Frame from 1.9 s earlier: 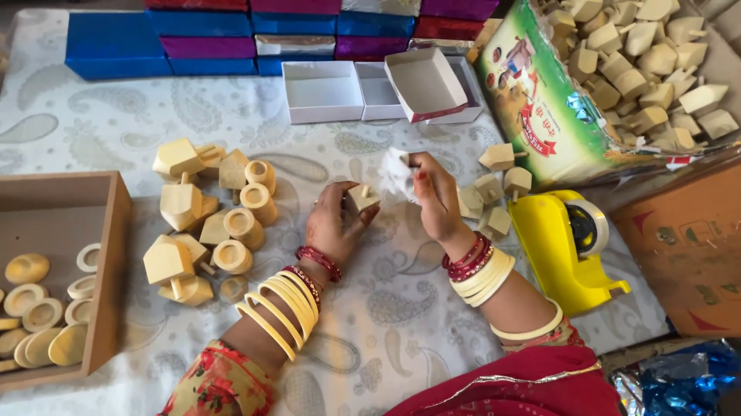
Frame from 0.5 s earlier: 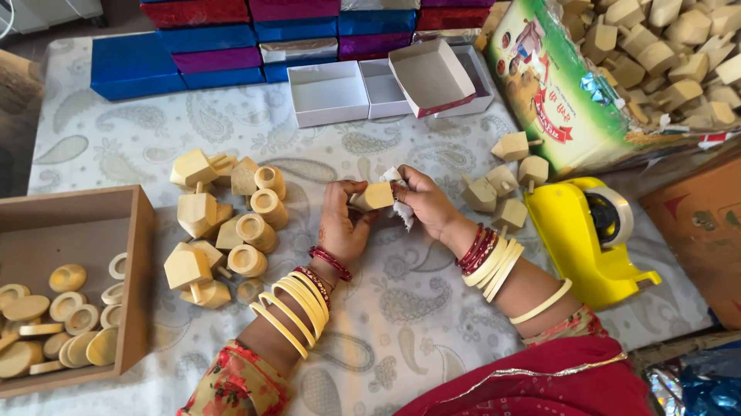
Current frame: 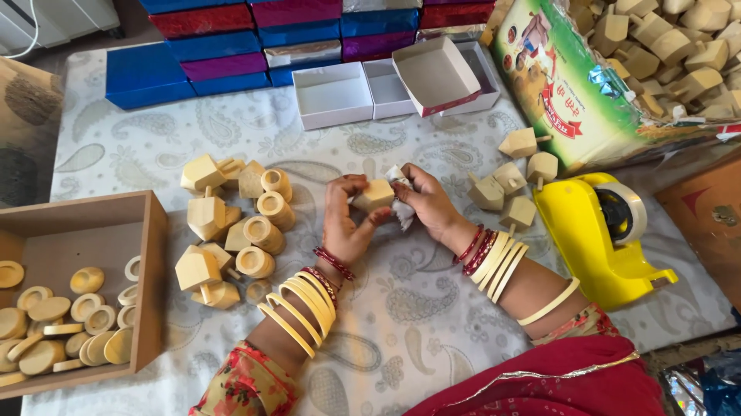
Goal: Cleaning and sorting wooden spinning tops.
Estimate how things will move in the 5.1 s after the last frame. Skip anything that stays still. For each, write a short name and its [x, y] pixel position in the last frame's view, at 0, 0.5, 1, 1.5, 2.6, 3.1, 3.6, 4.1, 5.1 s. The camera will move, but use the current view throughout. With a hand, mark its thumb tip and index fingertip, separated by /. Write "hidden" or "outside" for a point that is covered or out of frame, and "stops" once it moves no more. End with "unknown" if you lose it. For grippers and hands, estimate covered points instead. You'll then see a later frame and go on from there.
white cleaning cloth: [402, 200] [401, 198] [400, 199] [406, 198] [383, 176] [382, 187] [361, 181] [384, 182] [415, 190]
left hand: [387, 205]/[369, 189] [378, 204]/[366, 183] [381, 201]/[366, 182] [374, 203]/[365, 179] [386, 207]/[372, 180] [379, 209]/[362, 179] [353, 183]/[357, 178] [350, 184]/[356, 183] [356, 182]/[363, 197]
right hand: [395, 184]/[392, 180] [397, 181]/[395, 179] [394, 188]/[398, 187] [403, 182]/[405, 183] [393, 196]/[381, 174] [390, 200]/[391, 196] [369, 209]/[359, 171] [377, 204]/[379, 175] [393, 192]/[410, 177]

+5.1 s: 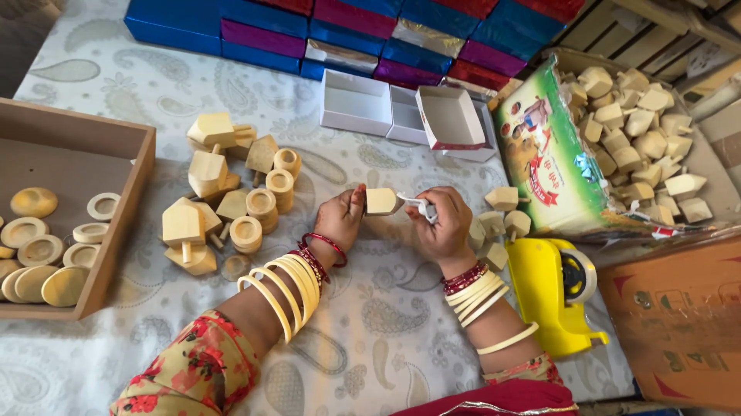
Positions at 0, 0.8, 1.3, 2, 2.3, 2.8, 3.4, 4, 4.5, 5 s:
white cleaning cloth: [425, 209] [435, 228] [397, 219] [428, 202] [398, 219] [419, 234] [445, 206] [395, 223] [413, 248] [369, 195]
wooden spinning top: [381, 201] [418, 225] [412, 223] [404, 219] [403, 218] [402, 215] [363, 179] stops
wooden spinning top: [476, 231] [476, 231] [476, 231] [476, 231] [476, 231] [476, 231] [443, 234] [403, 236] [405, 232] [399, 225]
left hand: [364, 188]/[362, 204] [405, 231]/[399, 239] [387, 222]/[390, 245] [372, 211]/[392, 227] [391, 223]/[394, 233] [392, 224]/[386, 220] [380, 207]/[369, 199] [382, 221]/[378, 211] [392, 221]/[380, 224] [363, 208]/[370, 209]
right hand: [405, 205]/[421, 197] [438, 199]/[420, 198] [405, 226]/[400, 210] [455, 197]/[429, 193] [414, 216]/[403, 206] [416, 194]/[405, 194] [437, 218]/[444, 212] [397, 261]/[394, 215] [397, 214]/[398, 219] [388, 227]/[388, 185]

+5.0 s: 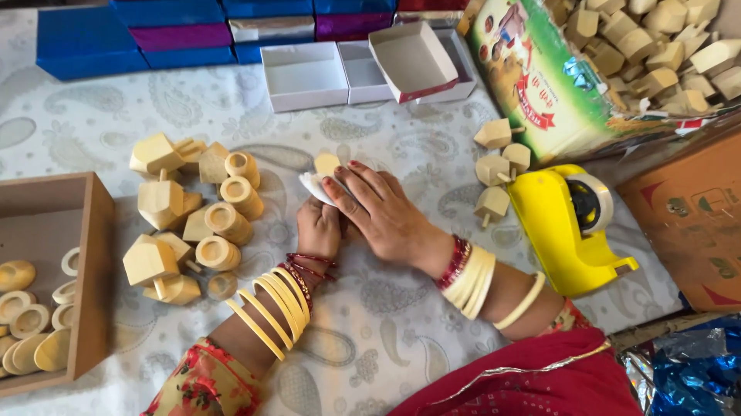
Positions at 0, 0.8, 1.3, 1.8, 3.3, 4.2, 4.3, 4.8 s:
white cleaning cloth: [316, 187] [341, 181] [365, 195] [347, 210] [332, 182] [366, 197] [361, 206] [371, 207]
wooden spinning top: [366, 207] [353, 198] [379, 211] hidden [347, 205] [349, 194] stops
left hand: [331, 197]/[341, 196] [330, 188]/[347, 207] [377, 225]/[363, 226] [340, 204]/[348, 199] [354, 205]/[350, 197] [306, 183]/[336, 185] [317, 183]/[343, 191] [329, 196]/[332, 174]
right hand: [346, 215]/[332, 173] [368, 189]/[350, 164] [386, 173]/[380, 202] [352, 212]/[350, 194] [382, 205]/[343, 158] [365, 202]/[368, 191] [361, 215]/[375, 202] [369, 204]/[365, 207]

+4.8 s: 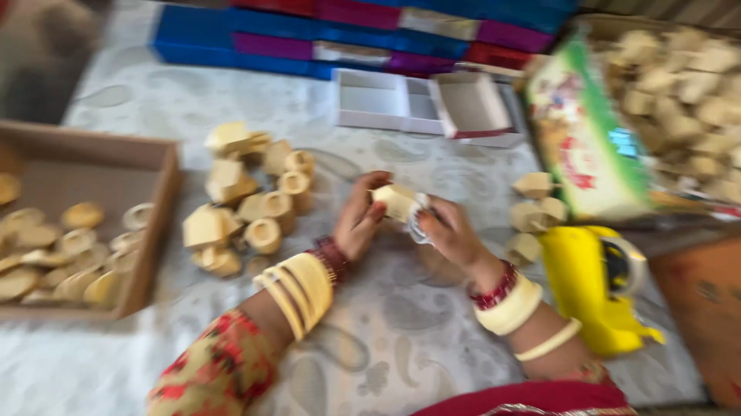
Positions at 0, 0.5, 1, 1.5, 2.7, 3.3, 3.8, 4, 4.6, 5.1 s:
white cleaning cloth: [418, 217] [416, 213] [415, 207] [416, 204] [423, 183] [474, 182] [428, 195] [410, 200] [416, 178] [447, 196]
wooden spinning top: [396, 202] [392, 199] [376, 197] [368, 183] [345, 131] stops
wooden spinning top: [527, 216] [527, 216] [527, 216] [527, 216] [527, 216] [527, 216] [550, 197] [481, 161] [458, 194] [441, 220]
left hand: [383, 197]/[389, 177] [390, 208]/[389, 177] [386, 200]/[392, 173] [381, 199]/[385, 163] [363, 156]/[358, 121] [511, 199]/[530, 176] [561, 202]/[579, 201] [504, 153]/[490, 145] [409, 144]/[412, 143] [435, 222]/[425, 209]
right hand: [419, 213]/[411, 215] [417, 204]/[402, 203] [415, 202]/[406, 207] [421, 195]/[406, 189] [426, 187]/[417, 184] [409, 210]/[396, 192] [419, 195]/[413, 189] [410, 192]/[409, 192] [425, 187]/[432, 152] [459, 166]/[433, 170]

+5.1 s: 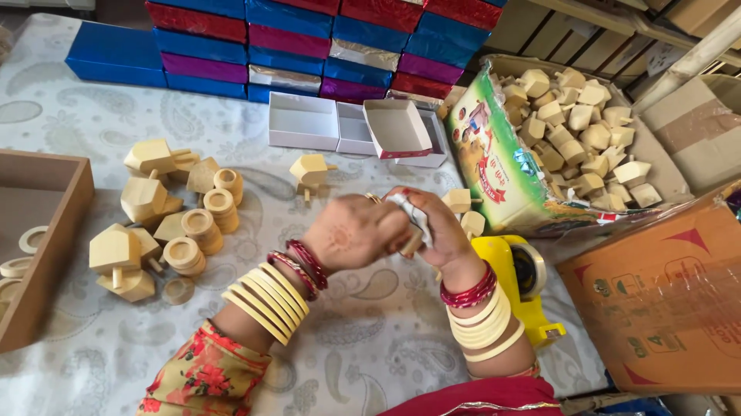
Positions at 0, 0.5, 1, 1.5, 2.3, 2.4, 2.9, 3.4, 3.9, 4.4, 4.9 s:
white cleaning cloth: [413, 216] [407, 207] [442, 197] [414, 228] [412, 218] [411, 222] [431, 208] [423, 219] [433, 223] [459, 201] [406, 179]
wooden spinning top: [410, 239] [415, 218] [420, 196] [403, 224] [397, 203] [396, 203] [407, 195] [411, 209] [415, 204] [400, 188] [387, 175]
left hand: [406, 240]/[395, 228] [394, 197]/[378, 203] [429, 233]/[400, 179] [408, 203]/[406, 165] [389, 184]/[387, 193] [396, 197]/[398, 199] [419, 226]/[394, 157] [403, 218]/[423, 195] [412, 226]/[415, 189] [411, 210]/[406, 165] [391, 186]/[387, 158]
right hand: [422, 189]/[399, 193] [430, 190]/[411, 187] [446, 177]/[429, 169] [436, 221]/[434, 192] [425, 196]/[431, 179] [422, 204]/[429, 190] [429, 177]/[422, 170] [424, 173]/[412, 170] [446, 185]/[439, 178] [496, 185]/[480, 176] [406, 208]/[413, 176]

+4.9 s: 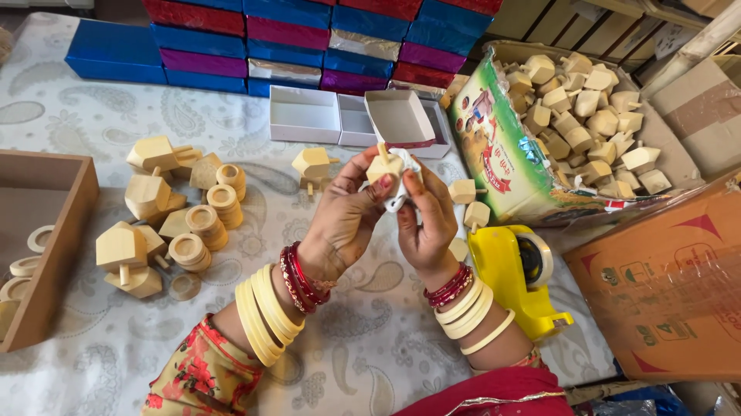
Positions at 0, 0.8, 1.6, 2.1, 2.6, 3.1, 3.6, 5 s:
white cleaning cloth: [402, 173] [406, 196] [401, 211] [414, 201] [382, 202] [365, 212] [360, 217] [451, 180]
wooden spinning top: [384, 170] [395, 171] [384, 167] [388, 177] [333, 136] [328, 136] [341, 142] [341, 142]
wooden spinning top: [457, 248] [457, 248] [457, 248] [457, 248] [457, 248] [457, 248] [457, 248] [411, 232]
left hand: [388, 181]/[383, 152] [371, 160]/[393, 152] [388, 172]/[391, 140] [386, 179]/[397, 150] [341, 147]/[334, 113] [311, 149]/[315, 122] [343, 157]/[343, 133] [421, 244]/[418, 211]
right hand: [403, 203]/[409, 170] [397, 205]/[405, 192] [395, 211]/[399, 215] [394, 200]/[408, 178] [381, 199]/[378, 187] [371, 213]/[363, 203] [364, 224]/[361, 206] [455, 184]/[439, 162]

